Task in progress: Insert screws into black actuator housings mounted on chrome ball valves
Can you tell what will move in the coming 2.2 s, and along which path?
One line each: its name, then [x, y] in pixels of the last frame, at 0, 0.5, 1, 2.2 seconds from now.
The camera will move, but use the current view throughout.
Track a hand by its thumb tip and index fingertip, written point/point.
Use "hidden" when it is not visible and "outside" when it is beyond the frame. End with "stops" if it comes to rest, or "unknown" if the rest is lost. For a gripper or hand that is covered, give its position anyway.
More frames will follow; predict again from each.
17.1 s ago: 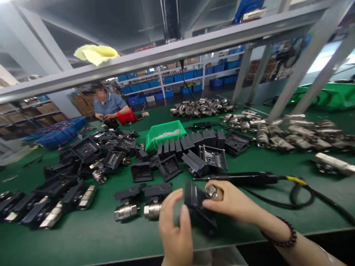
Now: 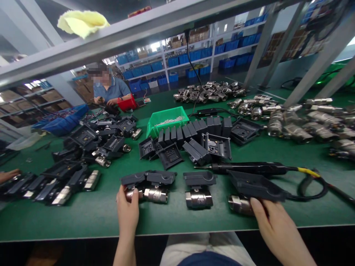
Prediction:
chrome ball valve with black housing: [133, 186] [132, 187] [132, 186] [147, 189]
chrome ball valve with black housing: [199, 190] [199, 190] [199, 190] [210, 184]
larger chrome ball valve with black housing: [251, 195] [230, 194] [230, 194] [238, 186]
black electric screwdriver: [252, 168] [252, 168] [284, 169] [261, 165]
left hand: [132, 189]/[124, 183] [137, 188]/[127, 185] [136, 186]/[130, 185] [146, 192]/[135, 182]
right hand: [252, 200]/[248, 197] [260, 177]/[256, 172] [302, 172]/[292, 162] [228, 173]/[216, 170]

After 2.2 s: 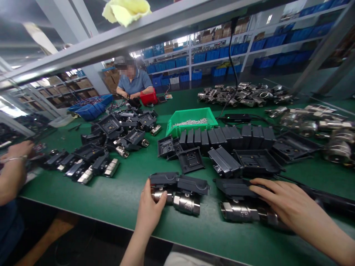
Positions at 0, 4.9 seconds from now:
larger chrome ball valve with black housing: [275, 213] [288, 210]
left hand: [163, 191]/[151, 177] [154, 187]/[155, 189]
right hand: [267, 196]/[250, 189] [213, 221]/[219, 240]

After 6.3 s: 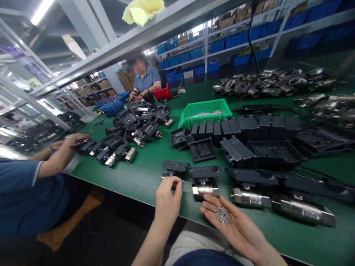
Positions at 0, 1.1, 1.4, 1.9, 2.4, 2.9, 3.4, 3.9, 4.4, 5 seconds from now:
handful of small silver screws: [222, 215] [222, 213] [224, 217] [227, 219] [225, 218] [225, 218] [226, 217] [227, 218] stops
left hand: [178, 183]/[182, 183] [177, 175]/[177, 173] [217, 209]/[224, 209] [221, 210]/[225, 214] [192, 182]/[193, 182] [194, 179]/[195, 182] [195, 177]/[197, 180] [216, 215]/[223, 213] [211, 202]/[218, 208] [215, 178]/[212, 179]
right hand: [219, 198]/[206, 197] [219, 196]/[205, 198] [219, 195]/[208, 195] [221, 197]/[214, 198] [220, 195]/[203, 199] [219, 195]/[205, 199] [223, 195]/[205, 198] [223, 194]/[209, 196] [225, 196]/[208, 197] [227, 195]/[207, 193]

